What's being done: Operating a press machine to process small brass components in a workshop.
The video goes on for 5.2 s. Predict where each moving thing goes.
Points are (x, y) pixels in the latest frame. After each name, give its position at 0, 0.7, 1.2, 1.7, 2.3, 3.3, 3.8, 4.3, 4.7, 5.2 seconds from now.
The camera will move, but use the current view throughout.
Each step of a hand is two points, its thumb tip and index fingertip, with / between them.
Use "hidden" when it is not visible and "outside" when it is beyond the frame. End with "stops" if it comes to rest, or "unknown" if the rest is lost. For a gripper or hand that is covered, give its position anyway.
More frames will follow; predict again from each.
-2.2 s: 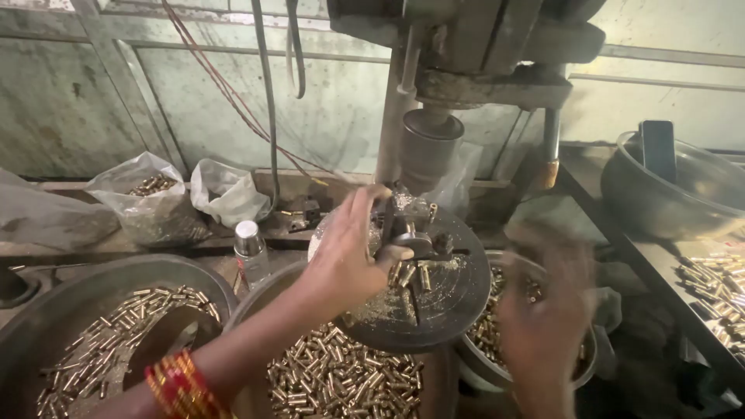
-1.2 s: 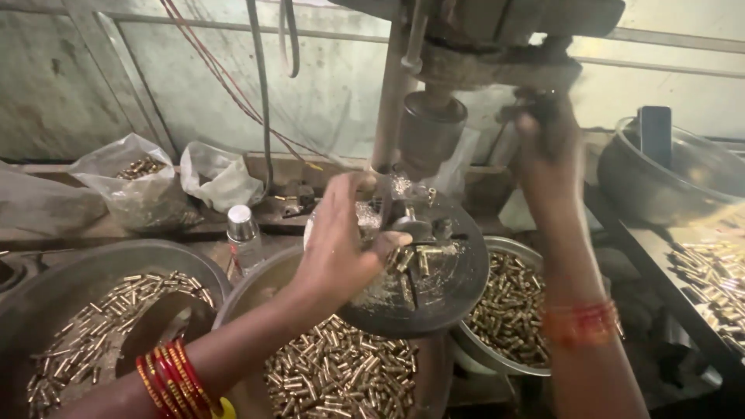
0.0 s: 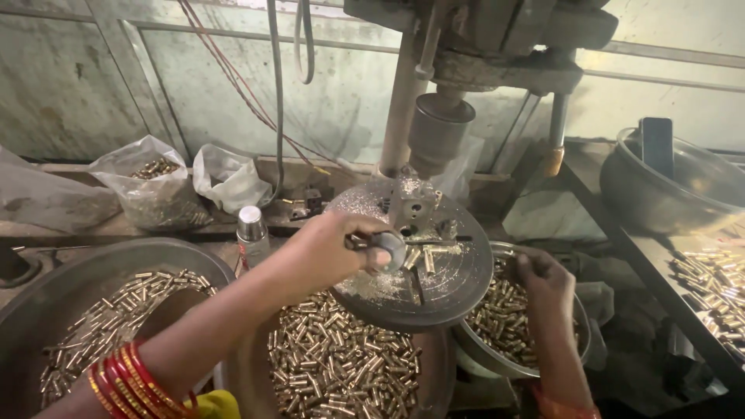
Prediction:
drill press feed lever with orange tip: (558, 137) (558, 137) (558, 137) (558, 137) (528, 127) (558, 139) stops
round steel pin holder: (388, 250) (408, 248) (405, 248) (418, 234) (418, 229) (422, 228) (417, 238) (377, 245) (389, 241) (405, 250)
small brass pin: (504, 254) (436, 248) (427, 232) hidden hidden hidden hidden hidden hidden hidden
small brass pin: hidden hidden hidden hidden hidden hidden hidden (492, 239) (413, 244) (423, 241)
left hand: (389, 263)/(395, 239) (401, 250)/(421, 243) (408, 253)/(419, 233) (407, 241)/(402, 208) (415, 239)/(398, 172) (429, 238)/(434, 211) (422, 251)/(430, 232) (380, 250)/(388, 234) (384, 243)/(404, 230) (402, 256)/(416, 250)
right hand: (520, 259)/(513, 253) (450, 253)/(448, 239) (449, 250)/(449, 225) (463, 257)/(454, 239) (522, 119)/(536, 94) (472, 275)/(473, 265) (474, 266)/(462, 268) (506, 244)/(502, 228) (422, 251)/(421, 233) (443, 255)/(431, 239)

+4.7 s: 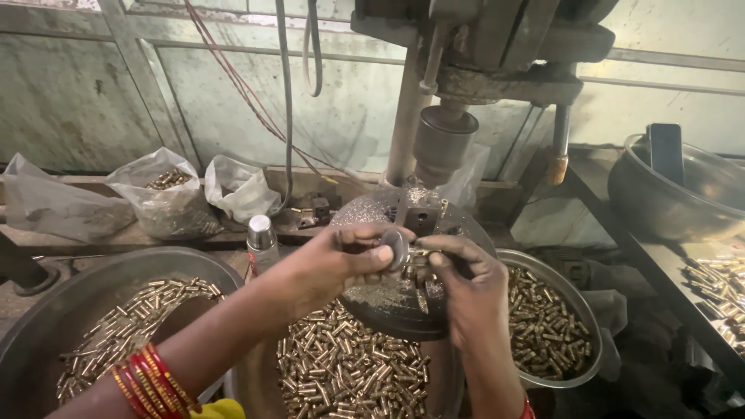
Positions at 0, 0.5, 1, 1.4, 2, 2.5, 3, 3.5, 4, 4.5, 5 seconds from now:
drill press feed lever with orange tip: (560, 147) (560, 147) (560, 147) (560, 147) (540, 127) (534, 129) (560, 146) stops
round steel pin holder: (395, 249) (410, 258) (422, 247) (430, 240) (428, 238) (428, 238) (424, 237) (425, 246) (404, 258) (418, 264) (408, 275)
small brass pin: (419, 251) (429, 248) (420, 228) hidden hidden hidden hidden hidden hidden hidden hidden
small brass pin: hidden hidden hidden hidden hidden hidden hidden hidden (535, 265) (453, 261) (428, 259)
left hand: (389, 251)/(409, 237) (407, 263)/(421, 257) (413, 257)/(416, 233) (409, 244)/(426, 228) (414, 248)/(405, 177) (417, 244)/(400, 192) (424, 242)/(433, 221) (440, 258)/(440, 245) (405, 270)/(419, 248) (417, 274)/(425, 255) (404, 284)/(411, 265)
right hand: (428, 258)/(426, 240) (449, 262)/(436, 246) (448, 264)/(447, 244) (454, 268)/(448, 253) (530, 114)/(529, 98) (528, 122)/(525, 118) (494, 344)/(490, 304) (493, 301)/(490, 294) (545, 261)/(542, 252) (463, 266)/(470, 255) (441, 268)/(441, 258)

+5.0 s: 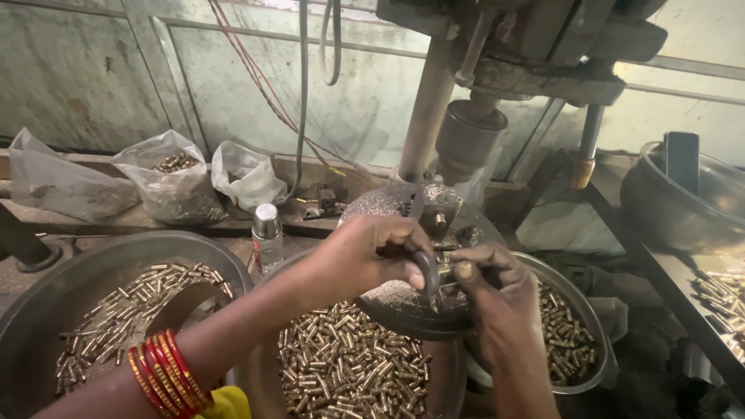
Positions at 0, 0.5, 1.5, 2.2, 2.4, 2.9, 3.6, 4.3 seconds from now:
drill press feed lever with orange tip: (587, 149) (587, 149) (587, 149) (560, 130) (555, 131) (561, 135) (578, 147) (578, 147)
round steel pin holder: (426, 272) (396, 249) (444, 233) (442, 233) (443, 235) (449, 230) (442, 232) (433, 249)
left hand: (422, 281)/(430, 262) (389, 252)/(391, 234) (442, 239)/(440, 207) (439, 243)/(418, 178) (437, 245)/(417, 180) (437, 237)/(429, 179) (428, 240)/(441, 215) (440, 259)/(442, 241)
right hand: (457, 267)/(458, 258) (429, 219)/(446, 237) (495, 263)/(491, 248) (542, 119)/(554, 98) (541, 118)/(567, 83) (539, 111)/(537, 92) (492, 296)/(490, 294) (477, 308)/(470, 299)

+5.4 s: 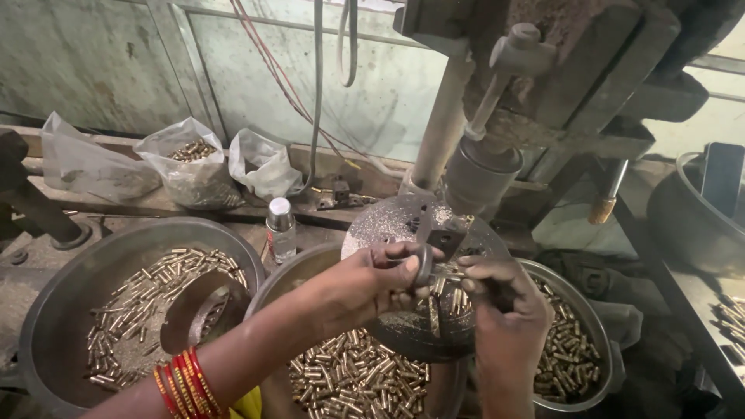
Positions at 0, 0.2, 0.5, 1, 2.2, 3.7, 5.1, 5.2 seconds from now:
drill press feed lever with orange tip: (609, 191) (609, 191) (609, 191) (609, 191) (579, 165) (609, 188) hidden hidden
round steel pin holder: (423, 264) (425, 268) (427, 269) (450, 265) (451, 256) (424, 272) (448, 259) (447, 260)
small brass pin: (448, 272) (449, 270) (440, 250) hidden hidden hidden hidden hidden
left hand: (414, 267)/(437, 258) (420, 274)/(430, 283) (423, 276)/(430, 256) (427, 260)/(450, 245) (427, 252)/(418, 202) (423, 276)/(441, 261) (429, 266)/(430, 196) (426, 264)/(429, 198)
right hand: (471, 283)/(473, 270) (476, 284)/(474, 269) (470, 283)/(472, 264) (478, 297)/(472, 284) (568, 159)/(584, 130) (454, 281)/(455, 263) (556, 151)/(585, 115) (550, 133)/(564, 110)

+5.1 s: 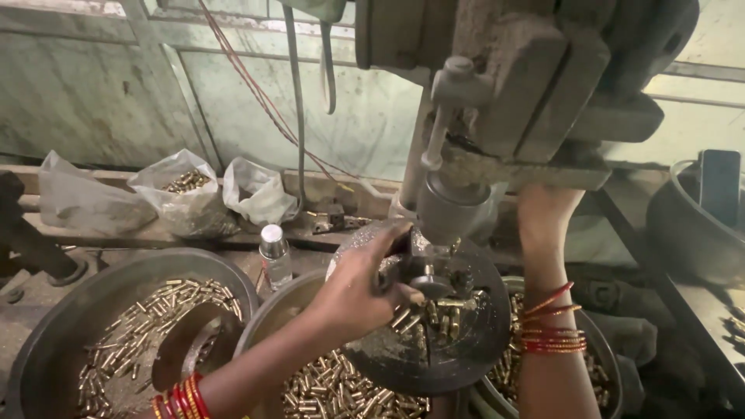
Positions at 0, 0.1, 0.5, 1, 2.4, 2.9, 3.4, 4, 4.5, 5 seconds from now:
round steel pin holder: (431, 286) (430, 288) (432, 286) (426, 303) (422, 295) (429, 283) (431, 289) (430, 286) (433, 296) (393, 303)
left hand: (412, 295)/(412, 224) (409, 292)/(411, 226) (414, 291)/(406, 244) (433, 309)/(444, 295) (413, 301)/(422, 277) (416, 293)/(403, 220) (419, 298)/(414, 223) (416, 293)/(403, 239) (432, 306)/(440, 284) (397, 315)/(398, 288)
right hand: (539, 173)/(563, 138) (533, 155)/(544, 133) (557, 236)/(561, 216) (485, 313)/(484, 313) (471, 303)/(469, 287) (557, 234)/(595, 196) (543, 174)/(567, 142) (576, 245)/(559, 237) (483, 311)/(481, 308) (537, 297)/(536, 284)

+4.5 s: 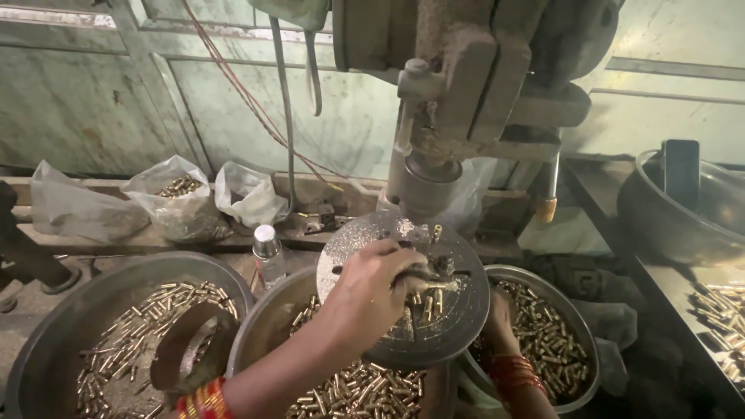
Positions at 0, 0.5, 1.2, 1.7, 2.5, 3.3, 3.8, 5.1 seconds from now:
drill press feed lever with orange tip: (551, 189) (551, 189) (551, 189) (551, 189) (532, 169) (549, 176) (551, 187) (551, 187)
round steel pin holder: (416, 274) (380, 284) (388, 277) (402, 273) (412, 266) (413, 265) (416, 272) (397, 274)
small brass pin: hidden (502, 270) (415, 278) (410, 252) hidden hidden hidden hidden
left hand: (415, 282)/(422, 262) (384, 294)/(384, 270) (383, 280)/(403, 267) (393, 279)/(401, 253) (402, 273)/(391, 203) (393, 269)/(388, 205) (417, 281)/(425, 254) (397, 278)/(405, 265)
right hand: (472, 297)/(471, 294) (518, 276)/(517, 264) (424, 284)/(426, 270) (447, 276)/(441, 264) (520, 162)/(525, 134) (528, 187)/(543, 158) (471, 298)/(472, 305) (433, 279)/(434, 258)

